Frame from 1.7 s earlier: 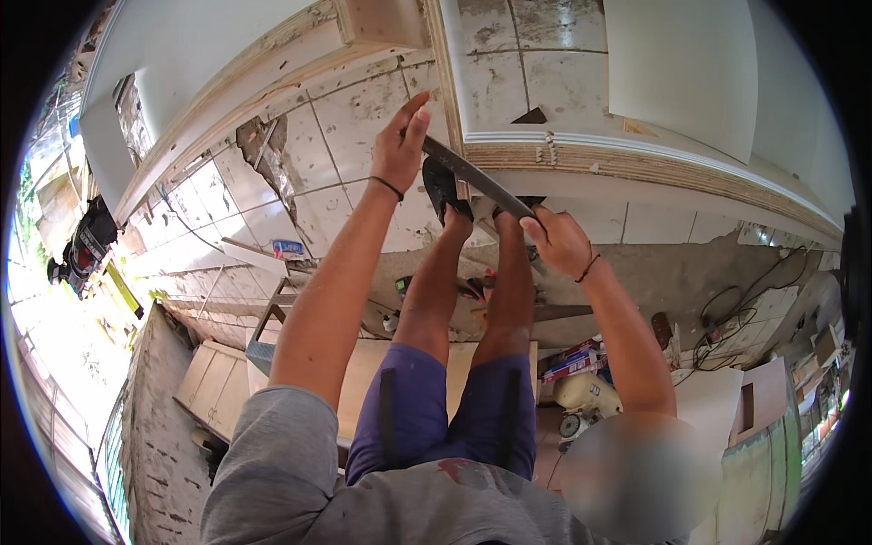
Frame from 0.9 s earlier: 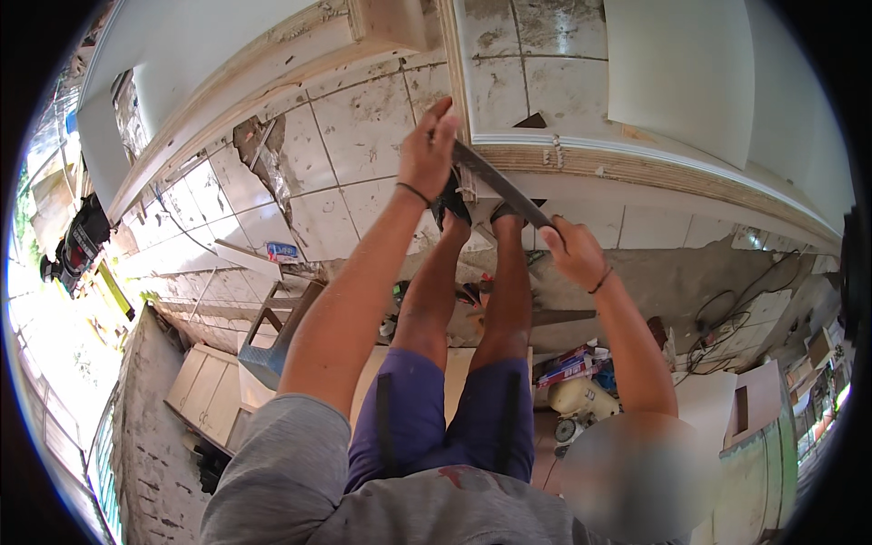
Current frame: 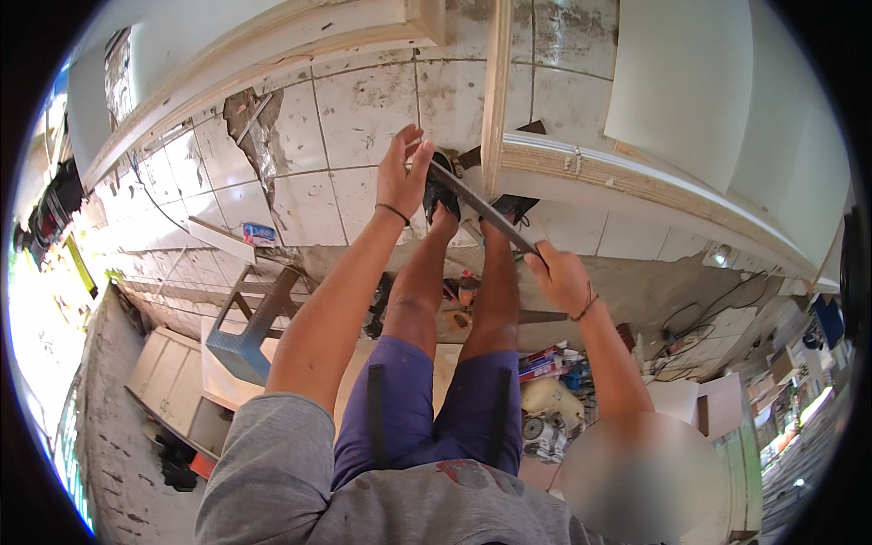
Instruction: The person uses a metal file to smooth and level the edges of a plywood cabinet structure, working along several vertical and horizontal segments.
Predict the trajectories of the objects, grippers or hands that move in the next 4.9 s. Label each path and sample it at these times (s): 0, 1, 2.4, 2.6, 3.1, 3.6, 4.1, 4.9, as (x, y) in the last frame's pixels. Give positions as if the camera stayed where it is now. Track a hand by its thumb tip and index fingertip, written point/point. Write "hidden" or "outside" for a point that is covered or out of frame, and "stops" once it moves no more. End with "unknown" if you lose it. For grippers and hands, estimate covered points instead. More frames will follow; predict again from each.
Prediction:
metal file with green handle: (489, 213) (649, 236) (548, 204) (562, 207) (569, 205) (575, 193) (576, 184) (595, 217)
left hand: (427, 142)/(419, 130) (514, 183)/(511, 169) (489, 187)/(481, 164) (497, 175)/(488, 153) (491, 176)/(502, 149) (491, 162)/(517, 146) (496, 154)/(518, 143) (526, 179)/(527, 166)
right hand: (529, 257)/(538, 258) (690, 302)/(680, 262) (626, 263)/(598, 231) (628, 260)/(595, 225) (632, 275)/(608, 235) (621, 244)/(596, 213) (624, 234)/(596, 204) (655, 275)/(629, 241)

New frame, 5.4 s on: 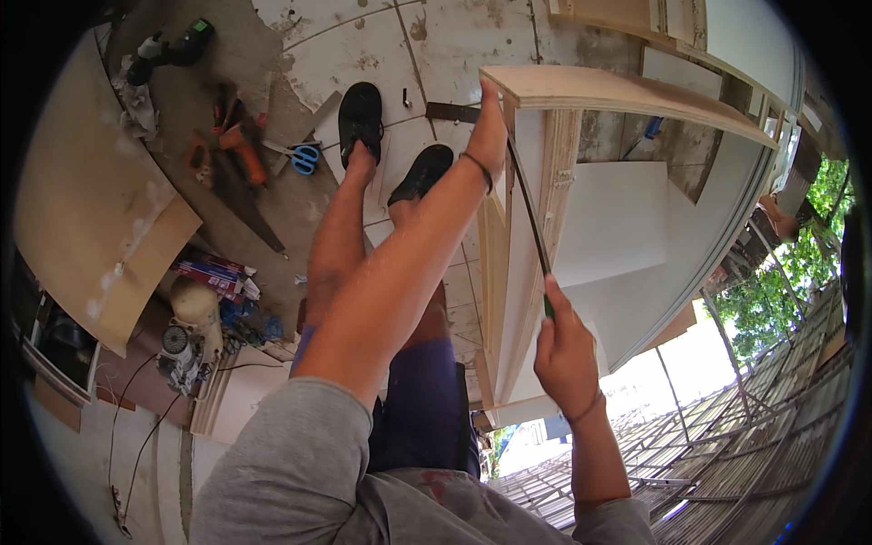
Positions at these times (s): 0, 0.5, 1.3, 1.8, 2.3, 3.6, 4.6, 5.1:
metal file with green handle: (531, 218) (535, 258) (508, 234) (530, 262) (518, 227) (482, 294) (524, 274) (509, 251)
left hand: (484, 79)/(503, 87) (489, 106)/(519, 129) (478, 123)/(509, 143) (479, 152)/(493, 146) (484, 134)/(493, 143) (525, 199)/(513, 178) (501, 181)/(505, 171) (484, 158)/(484, 161)
right hand: (546, 326)/(552, 278) (545, 361)/(552, 315) (518, 315)/(523, 280) (546, 363)/(550, 319) (531, 317)/(533, 275) (503, 363)/(504, 331) (534, 360)/(539, 325) (522, 322)/(524, 290)

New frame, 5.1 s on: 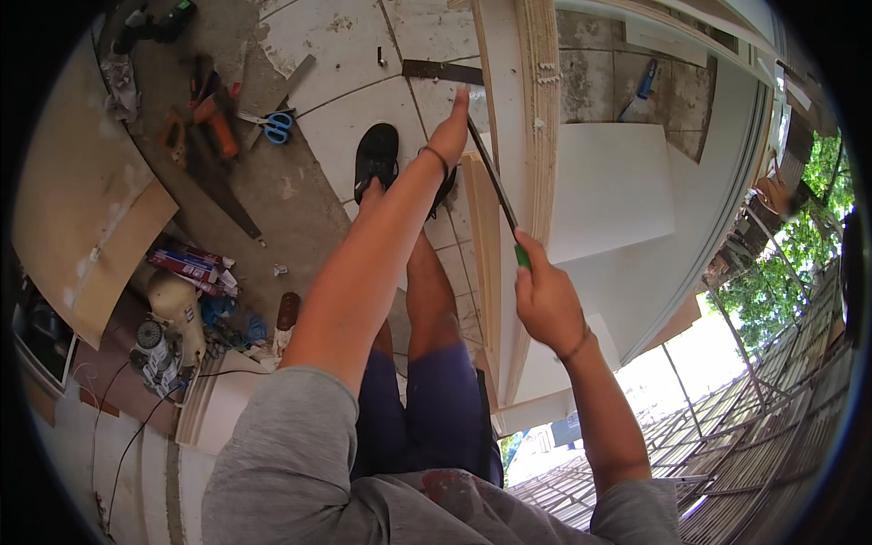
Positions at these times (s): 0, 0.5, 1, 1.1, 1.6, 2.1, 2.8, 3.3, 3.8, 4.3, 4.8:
metal file with green handle: (499, 191) (493, 206) (506, 247) (495, 228) (505, 268) (520, 300) (515, 316) (515, 330) (511, 337) (506, 349) (505, 358)
left hand: (460, 85)/(463, 106) (467, 113)/(473, 130) (478, 153)/(480, 161) (474, 139)/(481, 155) (457, 183)/(458, 188) (490, 211)/(478, 201) (496, 236)/(496, 227) (493, 266)/(490, 245) (485, 275)/(490, 260) (476, 286)/(489, 280) (474, 304)/(486, 295)
right hand: (523, 275)/(522, 235) (509, 280)/(511, 244) (522, 327)/(523, 291) (509, 297)/(511, 263) (517, 341)/(521, 307) (539, 375)/(539, 342) (529, 370)/(530, 345) (523, 378)/(526, 355) (517, 383)/(520, 361) (511, 393)/(513, 374) (511, 404)/(514, 384)

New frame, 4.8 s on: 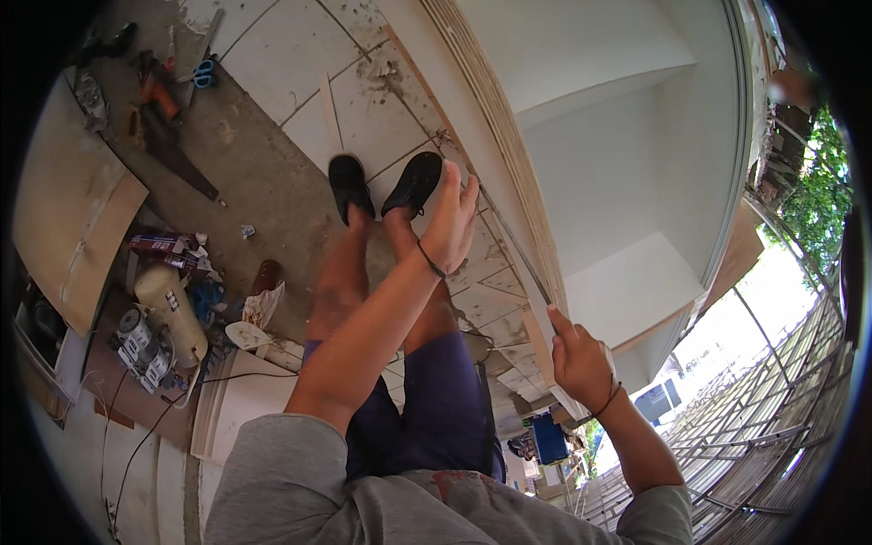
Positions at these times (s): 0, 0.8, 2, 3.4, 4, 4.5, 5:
metal file with green handle: (520, 252) (504, 242) (521, 296) (537, 327) (543, 341) (543, 339) (547, 352)
left hand: (437, 165)/(474, 177) (449, 158)/(478, 172) (478, 222)/(494, 225) (505, 262)/(514, 263) (509, 278)/(520, 285) (518, 281)/(524, 285) (523, 294)/(531, 301)
right hand: (550, 335)/(547, 297) (535, 296)/(532, 270) (538, 344)/(536, 321) (547, 362)/(545, 344) (557, 375)/(553, 359) (555, 378)/(552, 360) (557, 384)/(555, 369)

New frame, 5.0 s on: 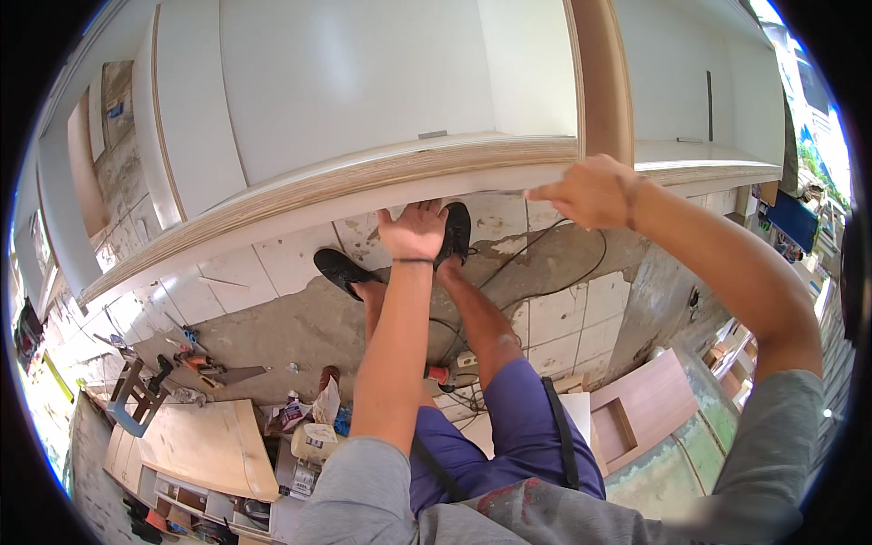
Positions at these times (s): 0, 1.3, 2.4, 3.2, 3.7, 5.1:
metal file with green handle: (501, 192) (563, 211) (495, 319) (464, 274) (483, 226) (494, 146)
left hand: (373, 200)/(421, 178) (456, 184)/(482, 168) (517, 185)/(541, 130) (516, 148)/(544, 134) (513, 140)/(543, 128) (518, 157)/(496, 137)
right hand: (564, 211)/(531, 198) (616, 248)/(590, 225) (473, 377)/(471, 371) (447, 301)/(427, 299) (440, 269)/(427, 263) (466, 212)/(447, 222)

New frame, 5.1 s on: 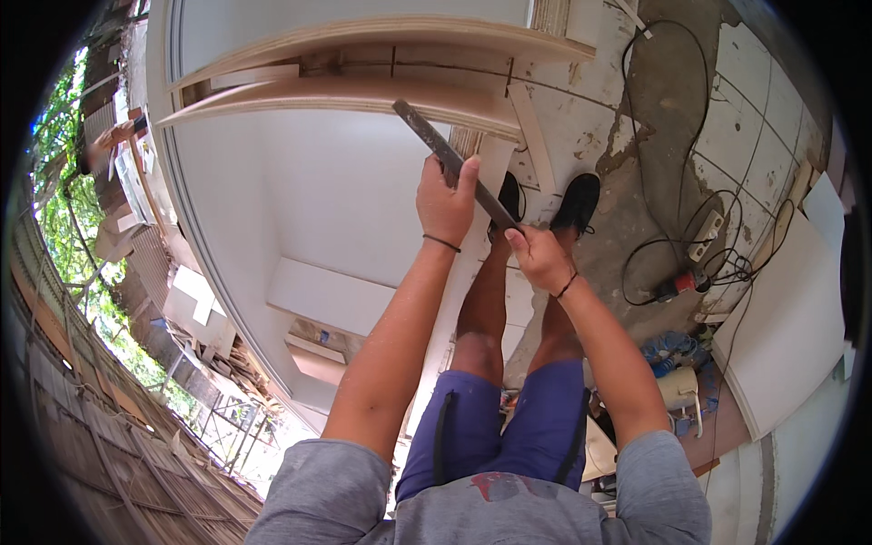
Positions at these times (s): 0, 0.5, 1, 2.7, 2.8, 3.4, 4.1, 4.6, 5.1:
metal file with green handle: (463, 172) (496, 189) (521, 192) (450, 237) (455, 235) (588, 267) (597, 246) (573, 205) (534, 162)
left hand: (478, 161)/(456, 163) (451, 115)/(379, 100) (492, 93)/(453, 46) (392, 155)/(348, 123) (412, 167)/(358, 132) (451, 194)/(422, 157) (412, 182)/(403, 180) (500, 231)/(424, 162) (495, 198)/(440, 151)
right hand: (511, 234)/(517, 243) (534, 245)/(537, 254) (559, 245)/(562, 255) (493, 270)/(497, 273) (503, 276)/(505, 278) (593, 329)/(588, 335) (625, 312)/(627, 296) (661, 224)/(636, 209) (629, 135)/(596, 139)

